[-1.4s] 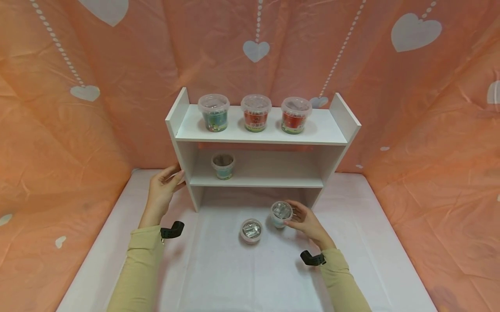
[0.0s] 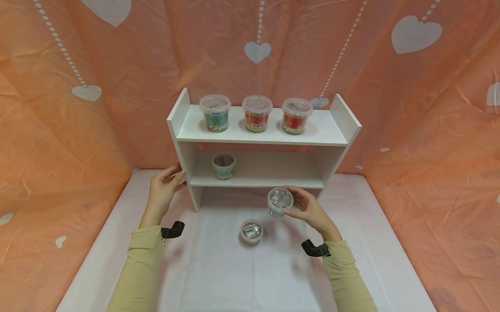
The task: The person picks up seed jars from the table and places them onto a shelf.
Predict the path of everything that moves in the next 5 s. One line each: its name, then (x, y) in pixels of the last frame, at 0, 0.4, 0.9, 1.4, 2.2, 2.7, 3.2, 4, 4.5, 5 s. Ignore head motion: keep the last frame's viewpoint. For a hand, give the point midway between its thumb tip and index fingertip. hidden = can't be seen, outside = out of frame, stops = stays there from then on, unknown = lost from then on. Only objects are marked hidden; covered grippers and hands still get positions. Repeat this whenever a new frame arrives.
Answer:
small clear seed jar with blue label: (280, 201) (278, 194) (273, 184) (267, 177) (261, 171) (258, 167) stops
right hand: (280, 200) (279, 192) (275, 182) (269, 174) (261, 167) (258, 162) (258, 162) (265, 162) (276, 165) (281, 178)

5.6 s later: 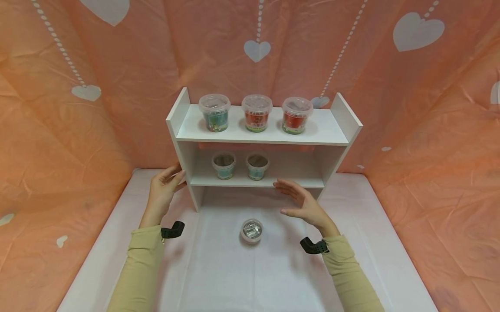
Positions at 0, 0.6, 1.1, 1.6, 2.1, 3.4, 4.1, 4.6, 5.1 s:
small clear seed jar with pink label: (252, 231) (252, 231) (252, 231) (252, 231) (252, 231) (254, 232) (269, 227) (279, 219) (285, 205)
right hand: (277, 196) (270, 208) (264, 218) (258, 224) (255, 228) (252, 230) (267, 224) (277, 217) (284, 203)

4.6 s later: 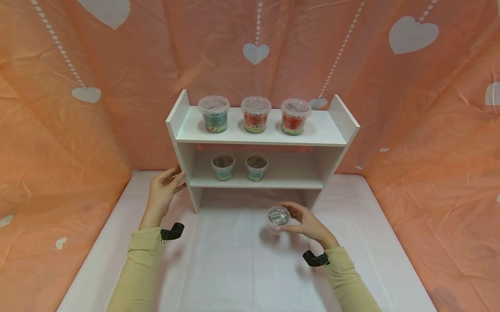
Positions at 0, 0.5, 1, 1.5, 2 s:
small clear seed jar with pink label: (278, 219) (284, 205) (287, 190) (286, 177) (287, 169)
right hand: (276, 217) (283, 204) (286, 187) (285, 174) (287, 163)

